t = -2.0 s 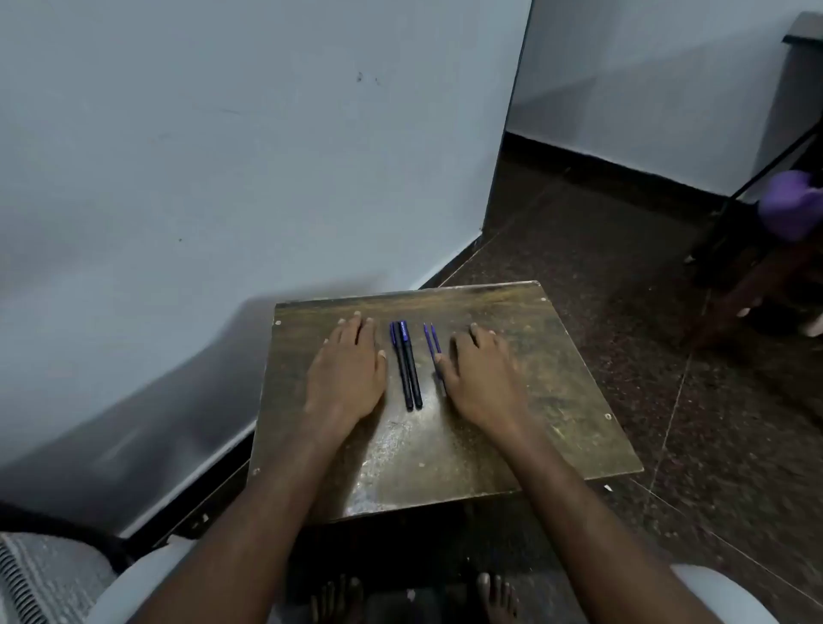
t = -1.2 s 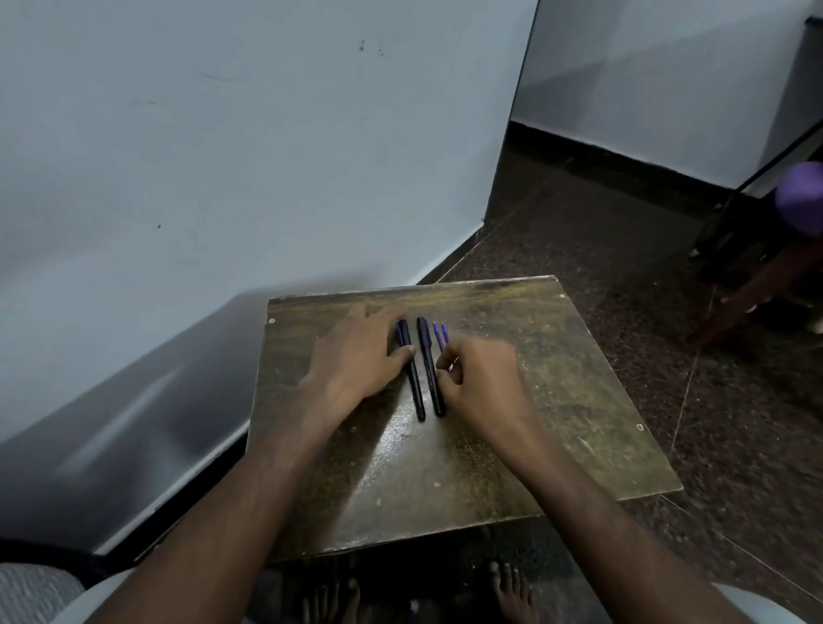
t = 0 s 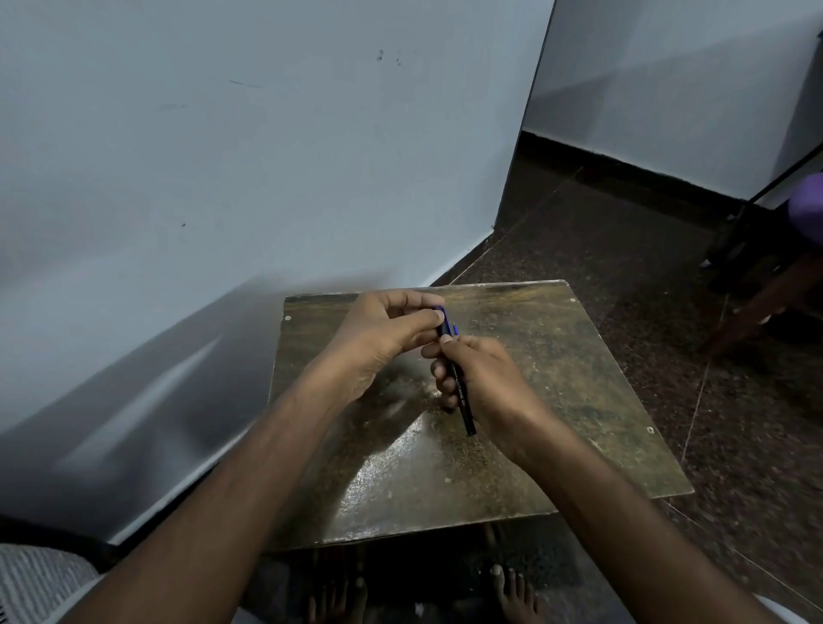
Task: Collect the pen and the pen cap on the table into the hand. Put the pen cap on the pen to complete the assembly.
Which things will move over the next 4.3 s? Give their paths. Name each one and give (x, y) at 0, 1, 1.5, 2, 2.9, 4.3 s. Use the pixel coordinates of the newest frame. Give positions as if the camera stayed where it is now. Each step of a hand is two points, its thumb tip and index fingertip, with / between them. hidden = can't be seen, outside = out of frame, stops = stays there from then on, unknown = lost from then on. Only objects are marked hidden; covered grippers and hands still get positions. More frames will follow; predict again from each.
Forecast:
black pen (barrel): (458, 376) (462, 357) (457, 349) (448, 360) (445, 361) (453, 387)
black pen cap with blue clip: (445, 323) (406, 341) stops
blue-tipped pen grip section: hidden (449, 324) (448, 308) (443, 316) (437, 308) (389, 272)
left hand: (438, 320)/(441, 310) (411, 328)/(406, 327) (434, 290)/(455, 305) (446, 294)/(456, 296) (459, 292)/(439, 303) (398, 264)/(389, 271)
right hand: (441, 340)/(423, 356) (463, 348)/(442, 357) (453, 337)/(430, 342) (438, 351)/(434, 354) (426, 349)/(440, 350) (427, 372)/(434, 346)

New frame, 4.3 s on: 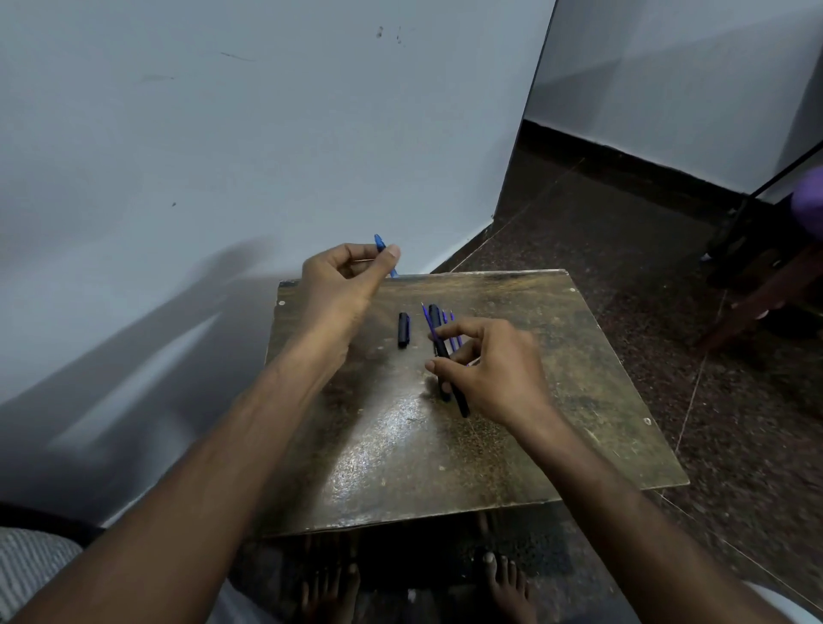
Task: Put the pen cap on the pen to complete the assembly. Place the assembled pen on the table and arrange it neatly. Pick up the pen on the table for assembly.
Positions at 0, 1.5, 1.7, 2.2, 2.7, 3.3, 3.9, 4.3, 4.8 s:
black pen (barrel): (450, 374) (469, 374) (509, 343) (571, 350) (542, 335) (502, 344) (497, 330) (492, 328) (472, 326)
blue-tipped pen grip section: (386, 256) (396, 337) stops
blue ink refill: (430, 322) (392, 281) (435, 313) (536, 349) (513, 321) stops
blue ink refill: (454, 329) (454, 329) (454, 329) (454, 329) (454, 329) (454, 329) (477, 323) (430, 284) (424, 264)
left hand: (395, 248)/(386, 256) (376, 250)/(375, 270) (424, 288)/(420, 302) (524, 316)/(515, 330) (478, 316)/(463, 328) (430, 299)/(413, 313) (451, 316)/(443, 323) (443, 287)/(436, 289) (424, 259)/(420, 260)
right hand: (423, 360)/(431, 333) (447, 353)/(453, 340) (494, 316)/(497, 315) (555, 334)/(557, 344) (540, 335)/(537, 346) (487, 359)/(496, 369) (486, 341)/(501, 361) (445, 318)/(459, 332) (461, 332)/(461, 320)

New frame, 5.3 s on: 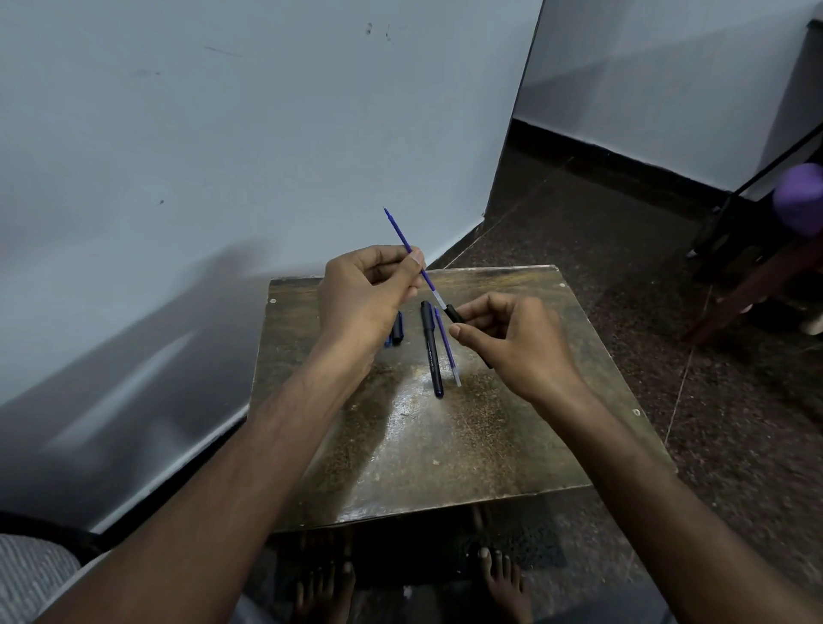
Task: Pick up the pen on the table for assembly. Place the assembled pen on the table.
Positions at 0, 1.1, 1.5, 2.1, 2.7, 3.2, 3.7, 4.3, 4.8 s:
black pen (barrel): (462, 323) (466, 298) (465, 302) (453, 318) (446, 333) (448, 332) (446, 310) stops
blue-tipped pen grip section: (388, 340) (388, 340) (385, 325) (371, 287) (378, 260) (394, 270) (423, 283) (435, 293) (437, 290)
blue ink refill: (415, 259) (456, 249) (456, 249) (426, 277) (413, 293) (414, 291) hidden hidden hidden
left hand: (416, 255)/(413, 253) (398, 344)/(382, 291) (382, 341)/(381, 319) (366, 291)/(363, 296) (380, 256)/(387, 264) (401, 267)/(403, 271) (431, 286)/(431, 289) (441, 300)/(449, 293) (441, 293)/(448, 289)
right hand: (450, 329)/(455, 321) (454, 308)/(460, 298) (456, 312)/(463, 299) (447, 331)/(450, 321) (447, 347)/(444, 337) (448, 345)/(449, 336) (455, 320)/(447, 325) (458, 306)/(450, 319) (456, 307)/(451, 321)

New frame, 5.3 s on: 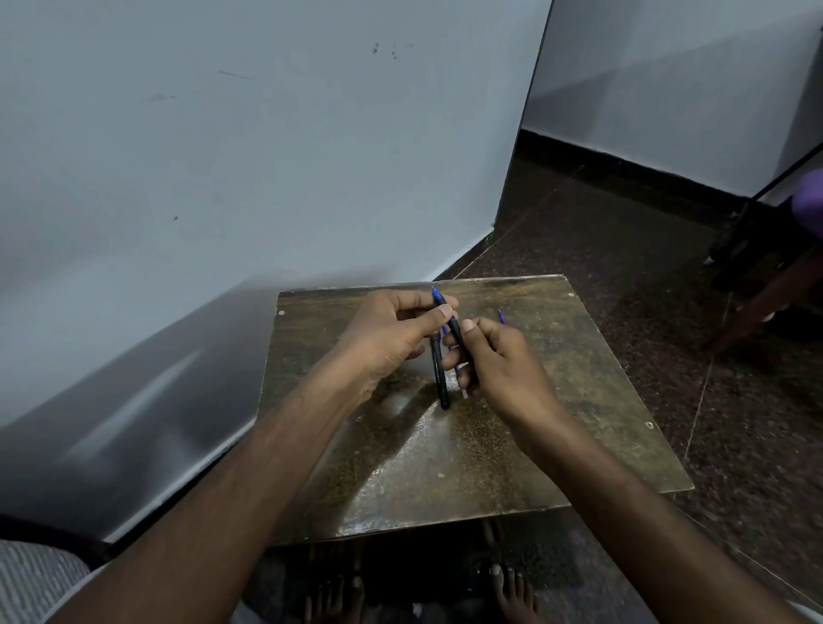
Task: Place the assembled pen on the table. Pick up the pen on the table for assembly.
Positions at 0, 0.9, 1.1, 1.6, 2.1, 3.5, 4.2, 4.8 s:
black pen (barrel): (458, 337) (455, 335) (453, 338) (445, 334) (454, 338) (444, 346) (416, 323) (414, 354)
black pen cap with blue clip: (400, 339) (400, 339) (400, 339) (400, 339) (406, 331) (429, 314) (409, 283) (407, 317)
left hand: (445, 308)/(455, 304) (447, 305)/(454, 307) (443, 294)/(453, 305) (433, 292)/(443, 307) (412, 335)/(394, 337) (436, 302)/(420, 302) (417, 297)/(408, 261) (420, 330)/(409, 298)
right hand: (463, 323)/(450, 342) (447, 337)/(451, 340) (446, 338)/(450, 344) (448, 337)/(432, 353) (451, 336)/(441, 354) (440, 337)/(437, 367) (431, 327)/(443, 338) (433, 360)/(447, 375)

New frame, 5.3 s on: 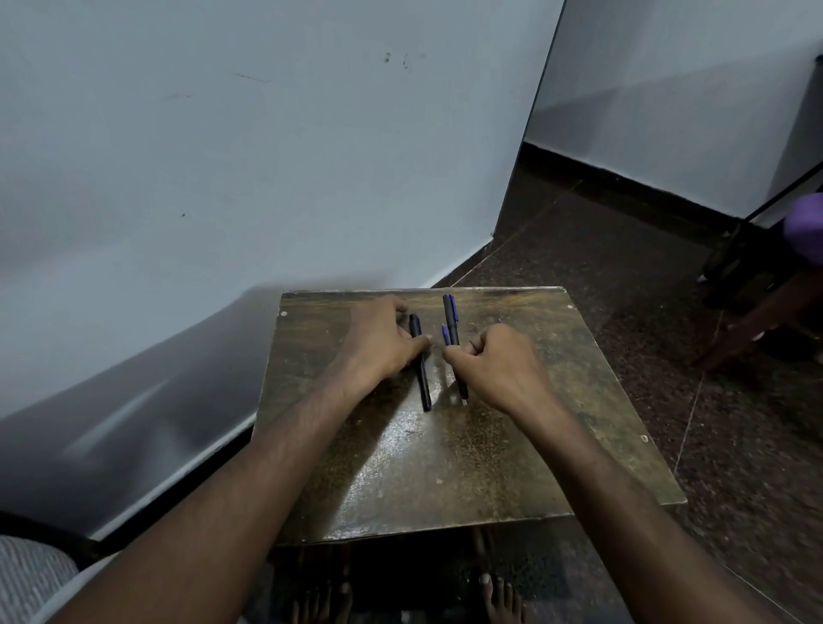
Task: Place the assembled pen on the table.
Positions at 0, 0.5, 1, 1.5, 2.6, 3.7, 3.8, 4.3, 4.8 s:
black pen (barrel): (455, 346) (458, 343) (439, 349) (461, 331) (457, 350) (445, 344) (454, 340) (447, 348) (443, 361)
black pen cap with blue clip: (450, 310) (453, 306) (430, 304) (448, 303) (404, 334) stops
left hand: (432, 335)/(409, 303) (438, 350)/(419, 327) (440, 293)/(440, 299) (455, 293)/(459, 303) (407, 293)/(404, 300) (457, 280)/(451, 304) (453, 291)/(467, 294) (446, 305)/(438, 285) (454, 299)/(431, 302)
right hand: (448, 348)/(467, 375) (452, 345)/(465, 370) (439, 361)/(445, 373) (455, 318)/(439, 341) (452, 344)/(430, 352) (425, 348)/(434, 350) (434, 343)/(444, 346) (425, 353)/(447, 354) (417, 361)/(443, 362)

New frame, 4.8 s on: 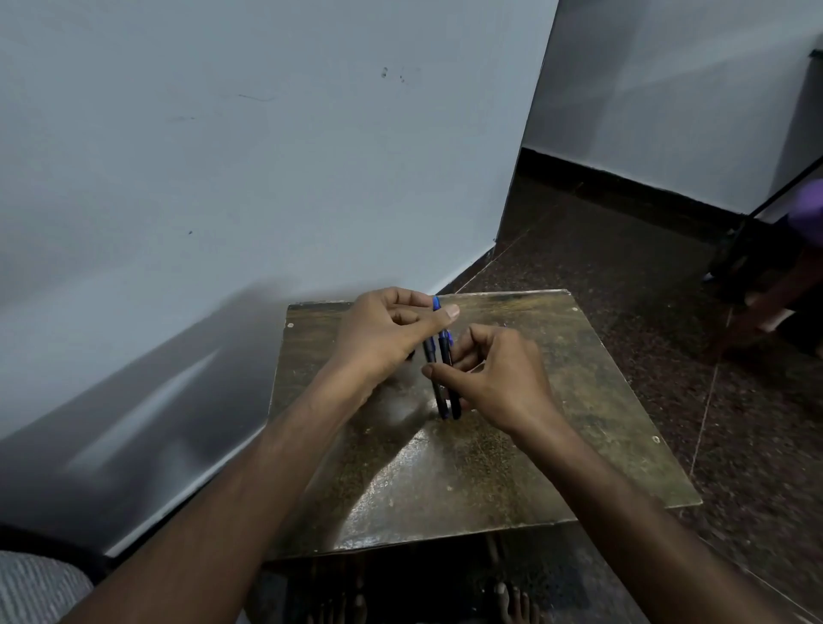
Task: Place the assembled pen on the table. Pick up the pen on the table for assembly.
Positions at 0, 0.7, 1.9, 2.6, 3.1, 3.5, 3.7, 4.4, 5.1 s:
black pen (barrel): (449, 367) (464, 381) (435, 383) (420, 367) (420, 368) (420, 368) (418, 367) (419, 367) (410, 367)
blue-tipped pen grip section: (438, 314) (388, 333) hidden hidden hidden hidden (403, 372) stops
blue ink refill: hidden (444, 329) (450, 321) (542, 335) (532, 358) (528, 361) (528, 361) (528, 361) hidden
left hand: (458, 305)/(436, 308) (398, 326)/(381, 327) (457, 347)/(443, 352) (440, 328)/(432, 336) (440, 327)/(431, 334) (440, 328)/(431, 335) (438, 326)/(429, 335) (439, 326)/(429, 337) (430, 327)/(422, 339)
right hand: (423, 368)/(450, 368) (437, 374)/(461, 372) (448, 333)/(448, 340) (531, 316)/(536, 326) (533, 350)/(529, 350) (535, 334)/(528, 340) (545, 337)/(533, 344) (548, 345)/(533, 351) (474, 362)/(482, 372)

